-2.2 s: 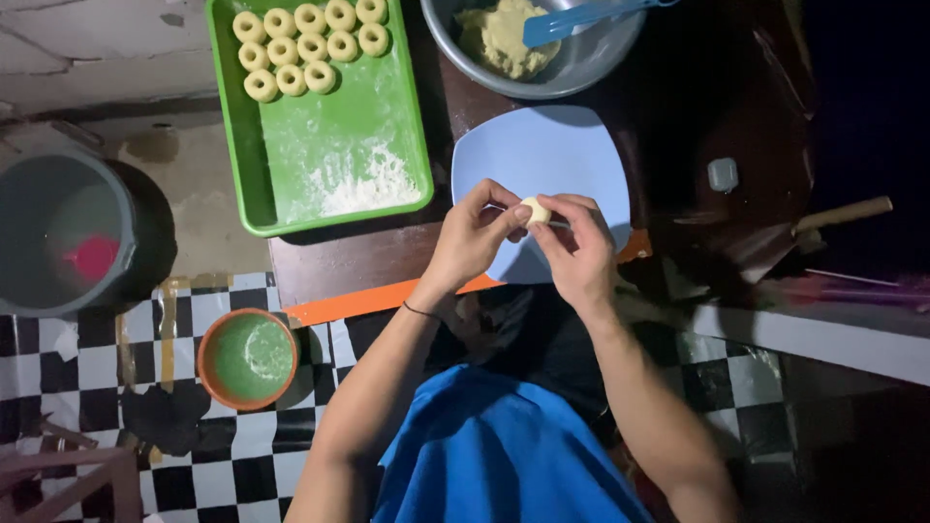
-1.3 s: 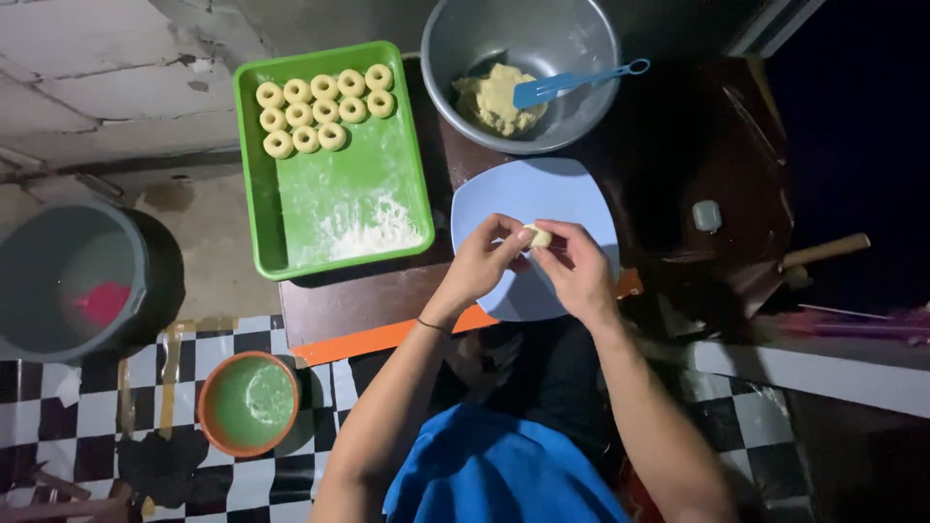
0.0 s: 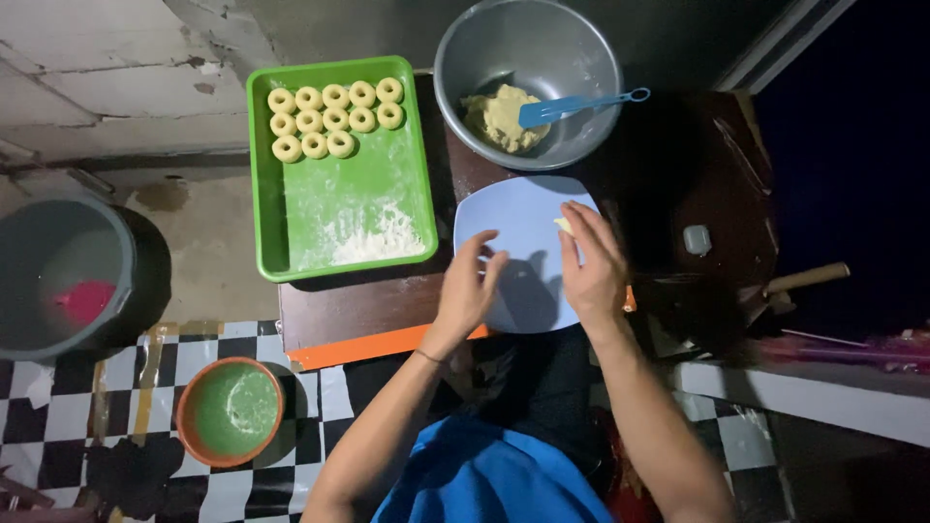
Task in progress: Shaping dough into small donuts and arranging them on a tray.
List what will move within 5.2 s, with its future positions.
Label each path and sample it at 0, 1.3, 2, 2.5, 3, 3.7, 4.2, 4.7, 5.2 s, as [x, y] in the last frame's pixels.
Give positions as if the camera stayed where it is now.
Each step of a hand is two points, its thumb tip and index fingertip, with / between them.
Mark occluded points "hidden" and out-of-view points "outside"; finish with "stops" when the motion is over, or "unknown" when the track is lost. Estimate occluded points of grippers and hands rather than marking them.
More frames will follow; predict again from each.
small pale yellow dough piece: [564, 225] [523, 265] [527, 263] [529, 262] [529, 254] [528, 264] [530, 269] [533, 281] [517, 283]
left hand: [505, 250]/[494, 231] [473, 288]/[457, 271] [477, 282]/[461, 274] [478, 281]/[462, 279] [479, 283]/[462, 278] [470, 284]/[449, 263] [534, 264]/[531, 256] [531, 269]/[524, 270] [525, 268]/[521, 279]
right hand: [560, 229]/[560, 205] [521, 251]/[514, 251] [527, 267]/[529, 271] [524, 219]/[536, 239] [513, 266]/[523, 280] [526, 272]/[541, 255] [540, 271]/[545, 255] [537, 290]/[539, 275] [528, 295]/[534, 279]

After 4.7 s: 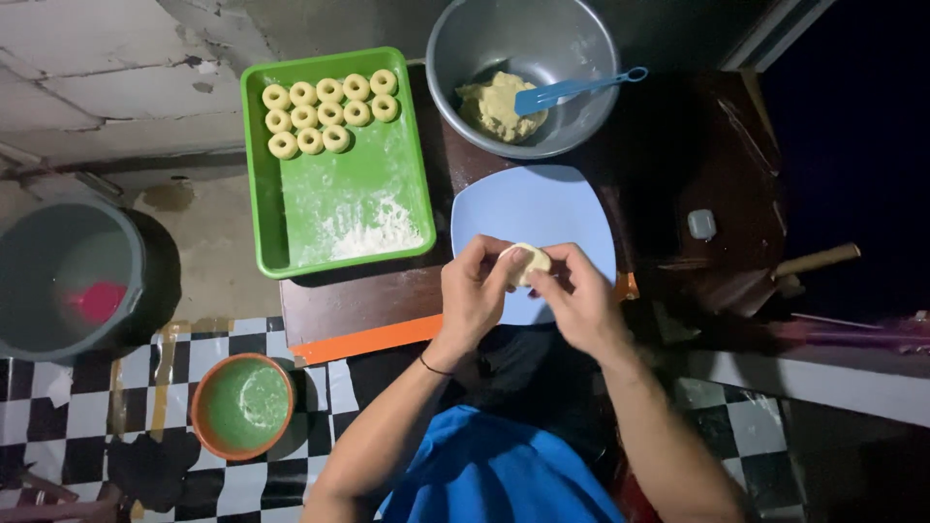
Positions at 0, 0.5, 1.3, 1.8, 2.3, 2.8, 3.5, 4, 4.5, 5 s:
small pale yellow dough piece: [527, 264] [512, 267] [524, 273] [521, 277] [522, 273] [522, 264] [519, 273] [520, 282] [526, 273] [519, 276]
left hand: [525, 252]/[519, 254] [519, 252]/[516, 263] [535, 263]/[525, 282] [521, 248]/[508, 262] [534, 264]/[517, 272] [538, 276]/[522, 250] [520, 255]/[511, 256] [527, 254]/[520, 261] [526, 258]/[519, 258] [522, 264]/[518, 257]
right hand: [532, 274]/[533, 258] [524, 279]/[529, 263] [534, 264]/[534, 273] [518, 271]/[529, 269] [541, 255]/[539, 257] [540, 252]/[541, 248] [530, 257]/[529, 258] [522, 274]/[530, 279] [545, 257]/[542, 258] [530, 268]/[525, 266]

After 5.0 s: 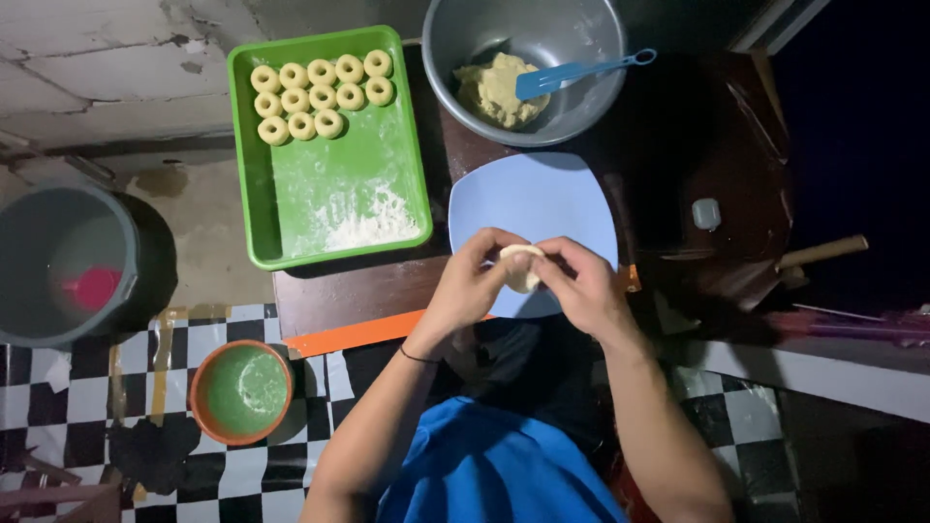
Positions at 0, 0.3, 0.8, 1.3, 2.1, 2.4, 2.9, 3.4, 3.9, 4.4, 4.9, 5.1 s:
small pale yellow dough piece: [522, 267] [520, 267] [525, 263] [525, 264] [520, 269] [521, 264] [536, 247] [542, 238] [535, 221] [539, 232] [550, 232] [552, 229]
left hand: [525, 256]/[522, 247] [517, 253]/[513, 251] [518, 255]/[516, 244] [519, 263]/[511, 239] [520, 256]/[522, 253] [517, 256]/[520, 245] [521, 256]/[505, 238] [541, 254]/[526, 242] [530, 239]/[524, 234] [538, 249]/[520, 230] [546, 254]/[538, 247] [547, 246]/[540, 240]
right hand: [533, 259]/[529, 257] [537, 255]/[537, 246] [535, 251]/[536, 236] [538, 267]/[545, 250] [535, 259]/[535, 249] [525, 274]/[531, 262] [550, 255]/[568, 248] [549, 255]/[560, 250] [538, 267]/[541, 238] [537, 248]/[559, 227] [559, 245]/[570, 243] [555, 244]/[563, 244]

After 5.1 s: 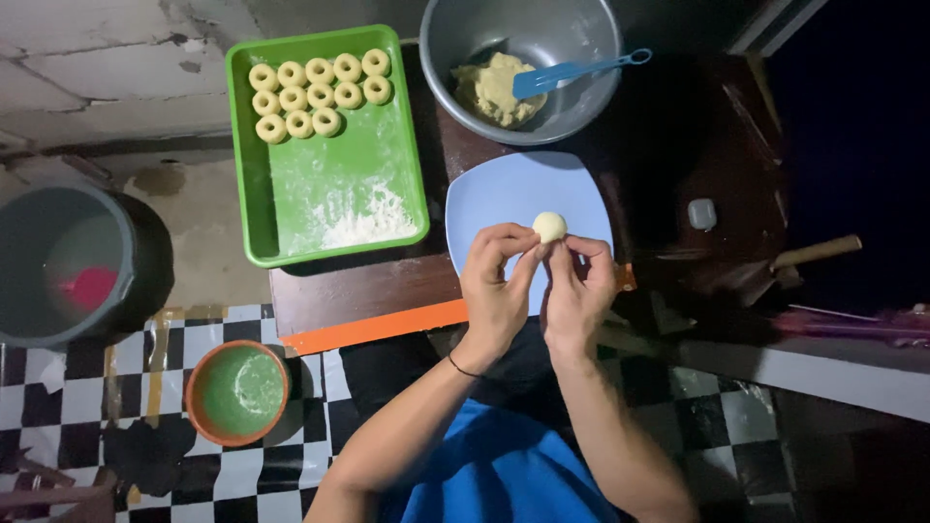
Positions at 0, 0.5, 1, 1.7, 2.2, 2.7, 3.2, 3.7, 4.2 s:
small pale yellow dough piece: [549, 227] [533, 226] [537, 251] [548, 254] [546, 267] [531, 244] hidden hidden hidden
left hand: [544, 243]/[537, 237] [537, 246]/[525, 235] [526, 250]/[524, 239] [538, 276]/[533, 233] [541, 272]/[539, 262] [459, 253]/[445, 237] [474, 263]/[452, 238] [469, 247]/[448, 223] [471, 250]/[449, 224]
right hand: [552, 242]/[559, 242] [547, 277]/[538, 242] [540, 261]/[539, 231] [564, 257]/[552, 227] [553, 275]/[539, 244] [526, 259]/[526, 230] [488, 233]/[502, 196] [487, 250]/[492, 216] [494, 247]/[491, 216]

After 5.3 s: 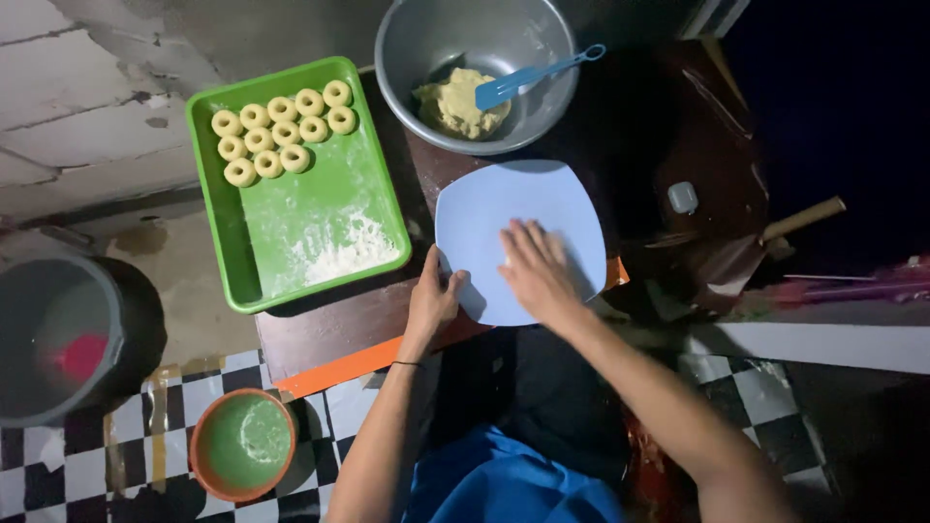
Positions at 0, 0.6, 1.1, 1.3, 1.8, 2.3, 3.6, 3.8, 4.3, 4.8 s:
small pale yellow dough piece: hidden hidden [529, 234] hidden hidden hidden [514, 257] hidden hidden hidden
right hand: [503, 267]/[503, 232] [512, 226]/[514, 192] [515, 235]/[523, 201] [468, 233]/[468, 204] [475, 223]/[471, 196] [491, 219]/[490, 196] [510, 261]/[507, 235] [497, 212]/[501, 184] [499, 206]/[502, 179] [495, 212]/[515, 181]

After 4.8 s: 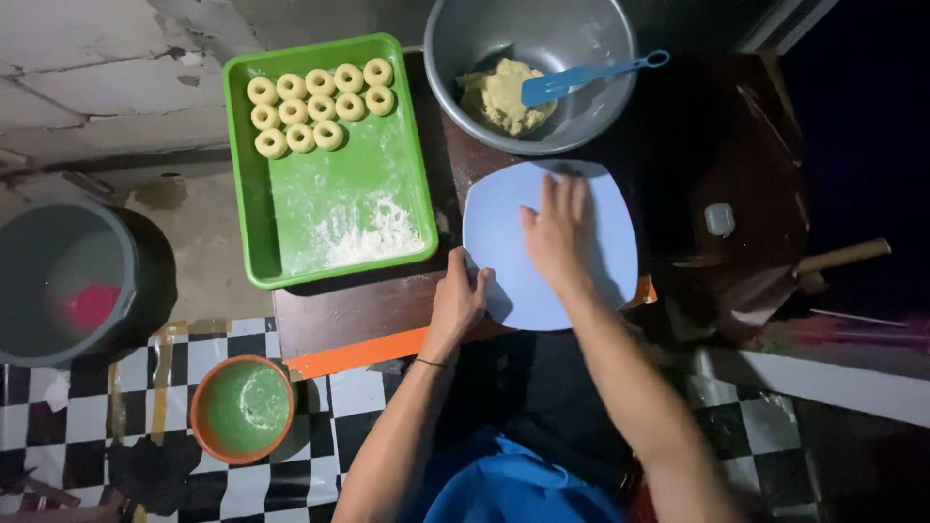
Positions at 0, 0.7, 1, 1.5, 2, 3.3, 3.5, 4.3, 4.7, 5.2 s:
right hand: [521, 211]/[546, 181] [491, 262]/[489, 235] [545, 214]/[558, 189] [555, 225]/[559, 200] [534, 240]/[540, 214] [516, 206]/[529, 186] [494, 269]/[497, 241] [545, 238]/[571, 214] [498, 280]/[501, 247] [493, 231]/[497, 200]

